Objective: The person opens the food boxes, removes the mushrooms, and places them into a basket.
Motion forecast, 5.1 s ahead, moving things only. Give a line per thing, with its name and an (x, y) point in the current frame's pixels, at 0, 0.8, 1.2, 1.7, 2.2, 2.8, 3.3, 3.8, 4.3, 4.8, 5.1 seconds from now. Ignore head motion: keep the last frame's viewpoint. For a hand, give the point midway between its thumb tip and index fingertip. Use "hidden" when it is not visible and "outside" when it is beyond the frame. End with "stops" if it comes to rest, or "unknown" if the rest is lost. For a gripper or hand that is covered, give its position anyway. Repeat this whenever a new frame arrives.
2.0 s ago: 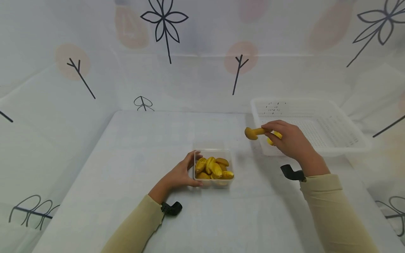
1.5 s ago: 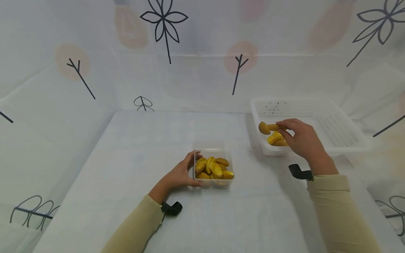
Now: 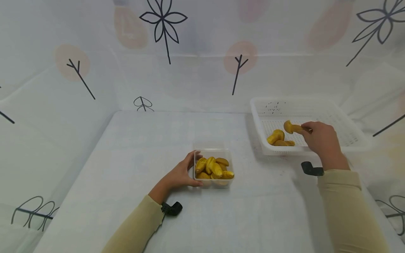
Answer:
brownish-yellow mushroom: (293, 128) (297, 137) (313, 144) stops
right hand: (309, 130) (311, 132) (310, 128) (296, 129) (278, 131) (255, 139) (241, 147) (230, 156) (222, 164) (218, 169) (218, 171)

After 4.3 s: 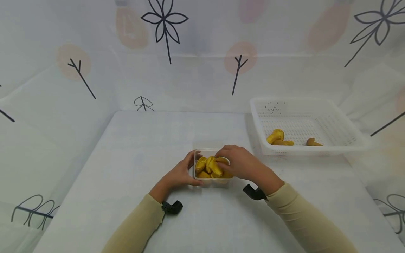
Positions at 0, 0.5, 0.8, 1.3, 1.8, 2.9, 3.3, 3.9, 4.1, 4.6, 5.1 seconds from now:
yellow mushroom: (216, 168) (215, 167) (215, 168) (216, 168) (214, 165) (220, 156) (229, 148) (245, 138) (252, 134) (267, 129) (281, 128)
right hand: (222, 163) (219, 168) (218, 170) (218, 171) (223, 164) (231, 156) (243, 148) (261, 139) (267, 136) (284, 130) (297, 129)

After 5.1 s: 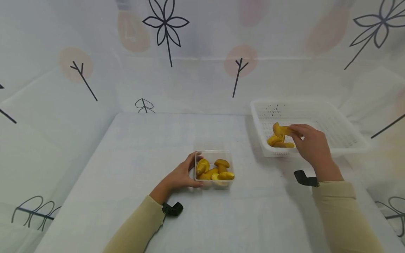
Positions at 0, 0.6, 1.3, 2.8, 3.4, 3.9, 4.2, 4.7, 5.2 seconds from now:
yellow mushroom: (281, 130) (291, 132) (296, 135) hidden (306, 147) stops
right hand: (298, 131) (306, 133) (310, 135) (292, 134) (279, 137) (264, 143) (257, 149) (247, 158) (236, 169)

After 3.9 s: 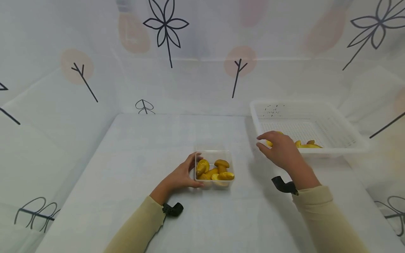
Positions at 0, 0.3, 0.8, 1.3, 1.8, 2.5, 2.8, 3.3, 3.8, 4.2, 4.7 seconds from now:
yellow mushroom: (223, 176) (223, 176) (223, 176) (223, 176) (223, 176) (221, 177) (221, 177) (221, 177) (222, 171) (226, 164) (233, 151)
right hand: (264, 143) (257, 148) (247, 157) (235, 169) (230, 176) (231, 180) (232, 181) (232, 178) (235, 170) (240, 163) (250, 149)

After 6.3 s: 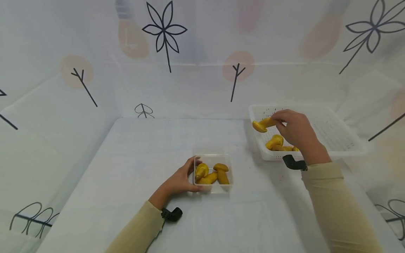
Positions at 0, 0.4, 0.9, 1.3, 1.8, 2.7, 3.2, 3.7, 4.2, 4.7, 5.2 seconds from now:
yellow mushroom: (263, 124) (269, 120) (271, 120) (271, 123) (269, 129) (268, 132) stops
right hand: (280, 121) (286, 116) (288, 116) (288, 116) (284, 122) (279, 126) (280, 124) (268, 124) (256, 128) (242, 136) (228, 146)

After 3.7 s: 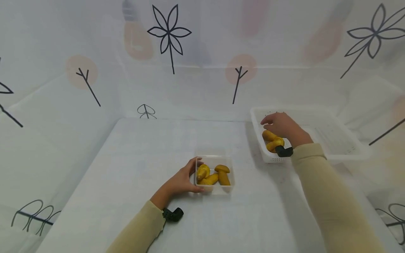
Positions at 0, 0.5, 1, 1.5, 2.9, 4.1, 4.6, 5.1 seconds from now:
yellow mushroom: (203, 171) (203, 171) (203, 171) (203, 171) (203, 171) (201, 173) (206, 171) (213, 164)
right hand: (269, 127) (258, 130) (244, 138) (230, 148) (206, 176) (207, 175) (211, 172) (221, 165)

